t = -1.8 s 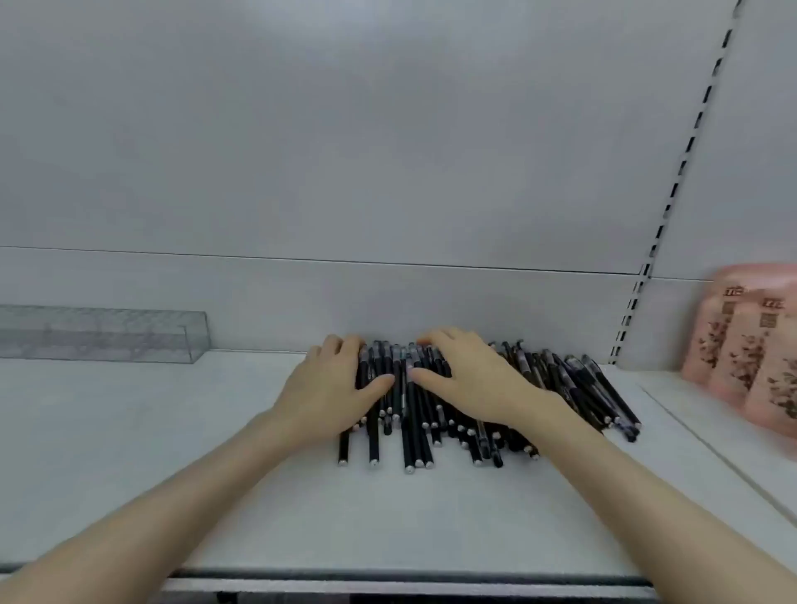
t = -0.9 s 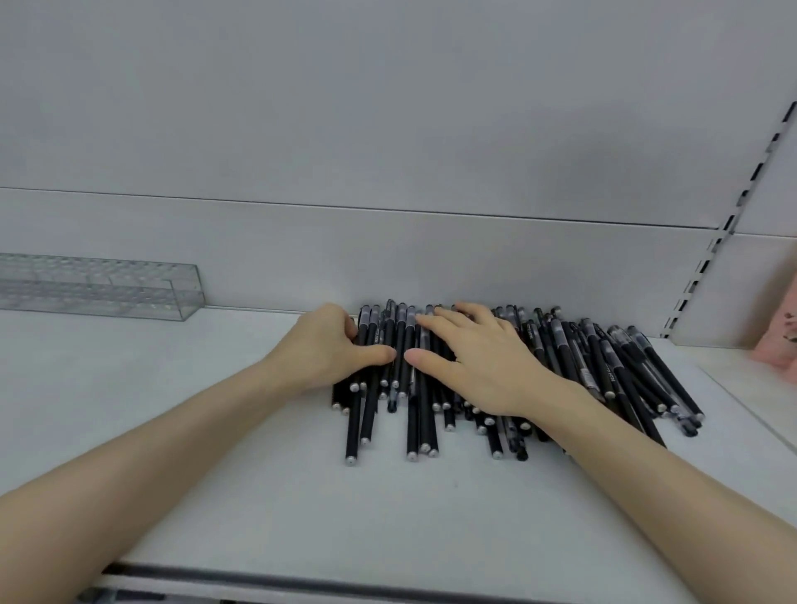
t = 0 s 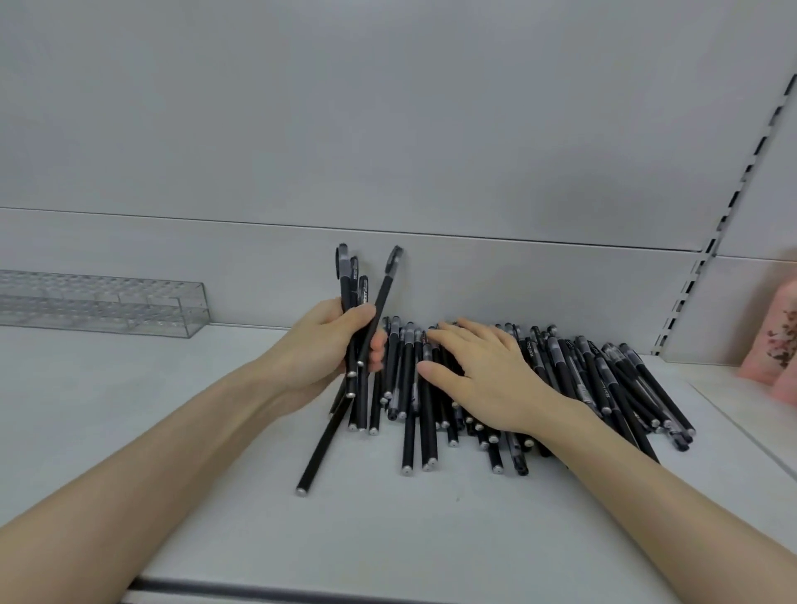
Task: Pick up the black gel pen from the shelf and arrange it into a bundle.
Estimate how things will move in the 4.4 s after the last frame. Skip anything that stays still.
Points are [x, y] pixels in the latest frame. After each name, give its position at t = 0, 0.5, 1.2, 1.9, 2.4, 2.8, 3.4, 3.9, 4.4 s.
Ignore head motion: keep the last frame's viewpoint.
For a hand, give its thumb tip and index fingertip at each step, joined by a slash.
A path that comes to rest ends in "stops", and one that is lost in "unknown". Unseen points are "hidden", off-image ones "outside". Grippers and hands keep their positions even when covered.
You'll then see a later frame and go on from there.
bundle of black gel pens: [359, 318] [396, 313] [425, 314] [478, 328] [477, 346] [483, 344] [475, 336] [466, 342] [458, 356]
left hand: [377, 302]/[379, 331] [415, 328]/[424, 337] [430, 342]/[438, 366] [405, 345]/[388, 348] [429, 357]/[395, 366] [411, 317]/[406, 338] [454, 319]/[449, 373] [385, 370]/[351, 358] [375, 387]/[349, 379]
right hand: [419, 356]/[420, 323] [416, 257]/[387, 254] [420, 255]/[393, 287] [456, 286]/[452, 302] [449, 311]/[448, 315] [441, 300]/[444, 309] [440, 281]/[438, 293] [437, 287]/[435, 321] [417, 318]/[430, 338]

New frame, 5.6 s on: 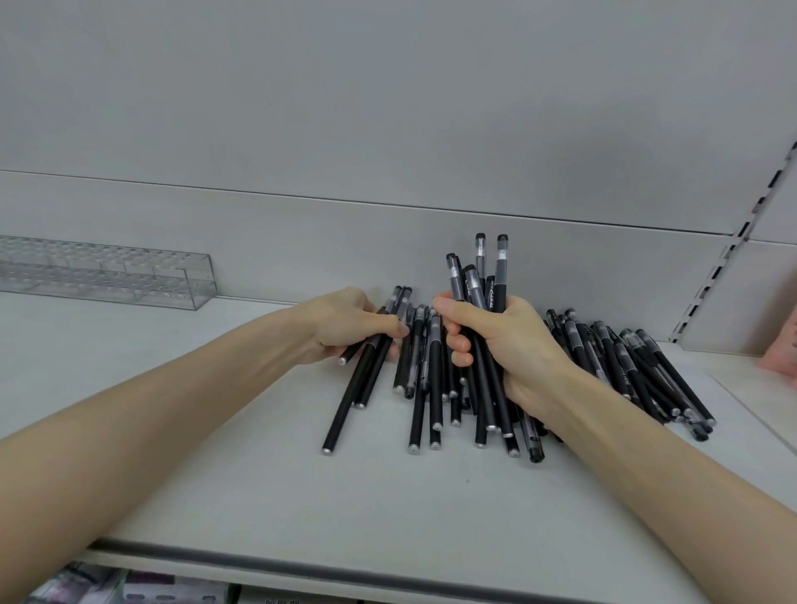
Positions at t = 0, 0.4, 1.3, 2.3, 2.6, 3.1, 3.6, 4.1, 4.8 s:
bundle of black gel pens: [484, 339] [464, 334] [479, 347] [495, 345] [480, 347] [509, 423] hidden hidden outside
left hand: [409, 333]/[396, 340] [430, 251]/[418, 251] [475, 274]/[446, 281] [542, 304]/[538, 202] [528, 301]/[526, 231] [519, 282]/[465, 166] outside outside outside
right hand: [433, 303]/[436, 307] [421, 284]/[399, 285] [419, 340]/[419, 311] [418, 375]/[430, 369] [414, 382]/[429, 371] [391, 388]/[422, 405] outside unknown

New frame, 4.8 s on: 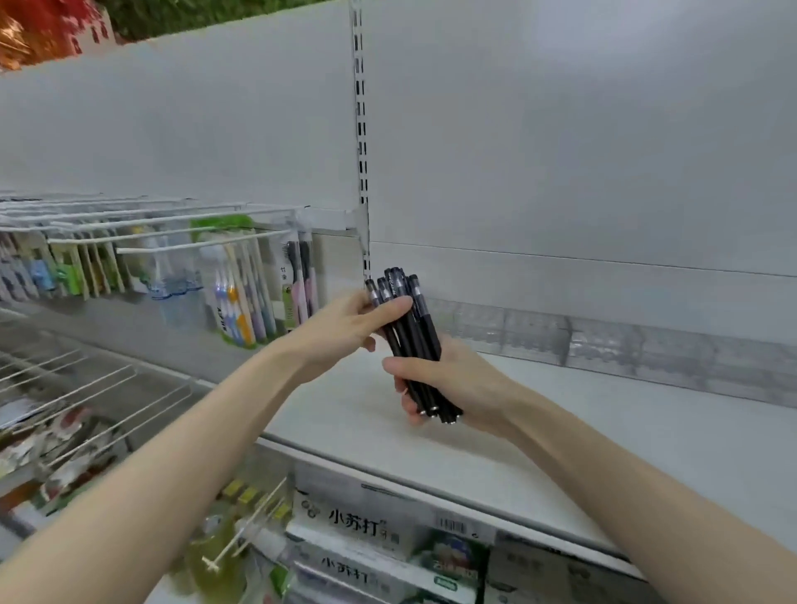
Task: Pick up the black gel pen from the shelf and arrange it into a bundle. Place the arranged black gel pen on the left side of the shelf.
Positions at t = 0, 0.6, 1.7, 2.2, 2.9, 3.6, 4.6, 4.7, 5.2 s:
bundle of black gel pens: [413, 345] [347, 342] [360, 374] [352, 375] [381, 383] hidden hidden hidden hidden
left hand: [410, 297]/[416, 318] [397, 328]/[384, 345] [387, 364]/[406, 342] [385, 357]/[401, 348] [549, 300]/[559, 259] outside outside outside outside
right hand: [382, 364]/[392, 363] [366, 344]/[368, 355] [394, 371]/[408, 351] [394, 365]/[409, 348] [620, 315]/[628, 291] outside outside outside outside

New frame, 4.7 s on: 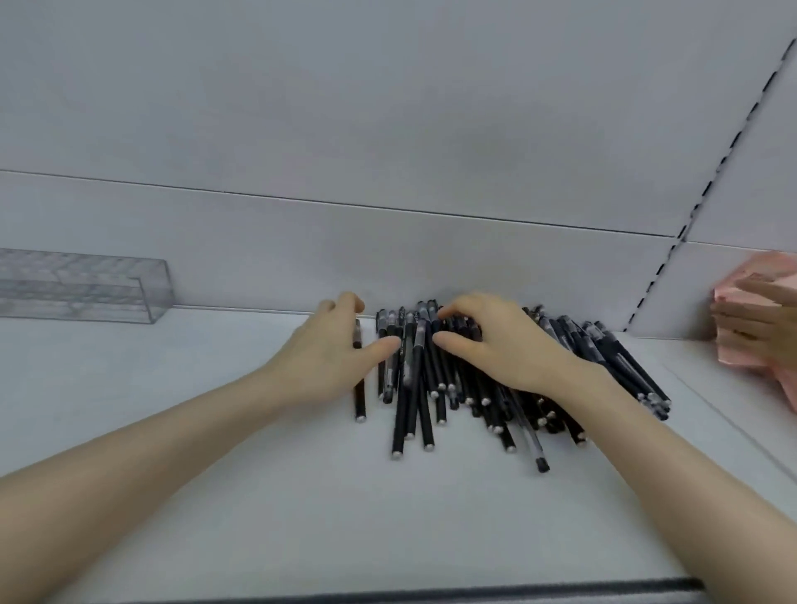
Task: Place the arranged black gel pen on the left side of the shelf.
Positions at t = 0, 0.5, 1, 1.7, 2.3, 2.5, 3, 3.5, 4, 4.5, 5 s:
bundle of black gel pens: hidden hidden [388, 353] [453, 288] [493, 301] [489, 305] [480, 311] [482, 311] [472, 310] [481, 315] [465, 308]
left hand: [401, 334]/[366, 305] [417, 345]/[377, 316] [419, 344]/[401, 343] [461, 267]/[454, 229] [435, 348]/[426, 315] [414, 360]/[407, 328] [395, 357]/[380, 332] [406, 353]/[389, 335] [411, 266]/[399, 270] [403, 339]/[393, 336] [451, 223]/[440, 181]
right hand: [432, 332]/[434, 312] [428, 340]/[421, 303] [426, 346]/[417, 311] [435, 324]/[414, 319] [474, 281]/[456, 294] [466, 292]/[450, 300] [454, 302]/[440, 314] [447, 306]/[430, 319] [446, 306]/[421, 308] [449, 304]/[430, 320] [437, 308]/[416, 318]

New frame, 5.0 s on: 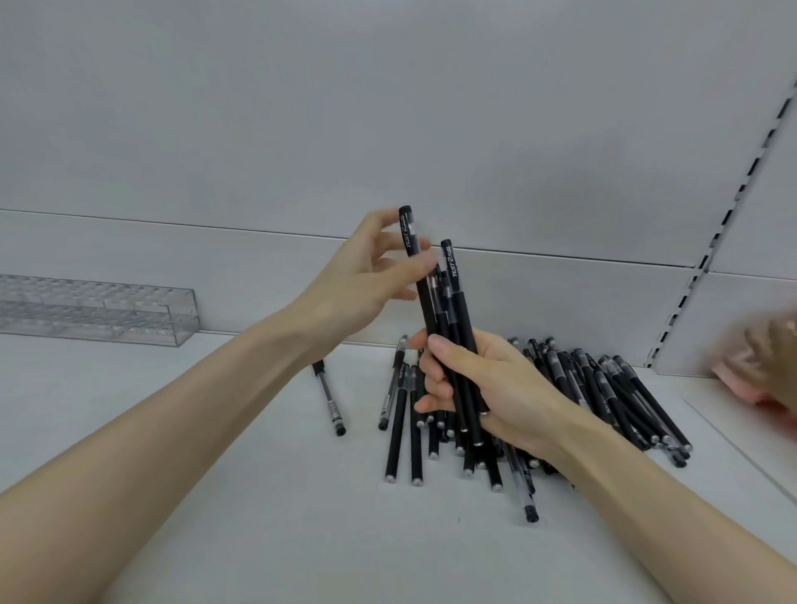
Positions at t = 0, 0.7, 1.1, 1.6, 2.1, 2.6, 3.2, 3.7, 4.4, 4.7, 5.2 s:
bundle of black gel pens: [451, 339] [467, 382] [496, 356] [507, 349] [512, 351] [523, 355] [512, 346] [447, 354] [450, 380] [498, 356] [500, 359]
left hand: [435, 257]/[428, 217] [490, 318]/[504, 279] [437, 249]/[457, 241] [470, 353]/[437, 355] [470, 362]/[444, 356] [456, 359]/[445, 357] [469, 252]/[460, 260] [465, 248]/[459, 264] [508, 333]/[501, 327] [441, 273]/[449, 292] [417, 394]/[389, 387]
right hand: [424, 338]/[403, 347] [422, 378]/[431, 390] [457, 333]/[467, 352] [472, 315]/[476, 337] [476, 321]/[480, 342] [481, 328]/[479, 340] [473, 313]/[444, 329] [399, 371]/[401, 379] [394, 412]/[401, 401] [437, 346]/[463, 366] [448, 347]/[459, 363]

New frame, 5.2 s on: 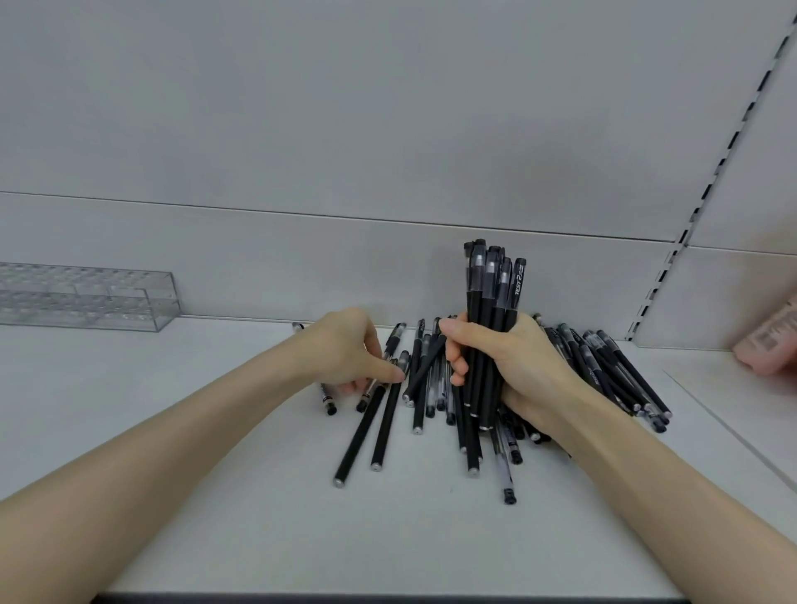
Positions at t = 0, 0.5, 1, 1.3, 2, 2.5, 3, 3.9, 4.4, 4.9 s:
bundle of black gel pens: [489, 334] [492, 336] [491, 338] [490, 337] [440, 348] [418, 357] [351, 332] outside outside outside
left hand: [407, 372]/[378, 366] [426, 371]/[386, 359] [422, 371]/[406, 364] [418, 341]/[413, 345] [449, 277]/[438, 234] [467, 335]/[476, 287] [382, 235]/[377, 198] outside outside outside
right hand: [438, 324]/[449, 339] [440, 323]/[454, 340] [440, 325]/[454, 341] [439, 326]/[441, 339] [392, 354]/[390, 347] [370, 400]/[375, 390] [291, 370]/[325, 376] outside outside outside

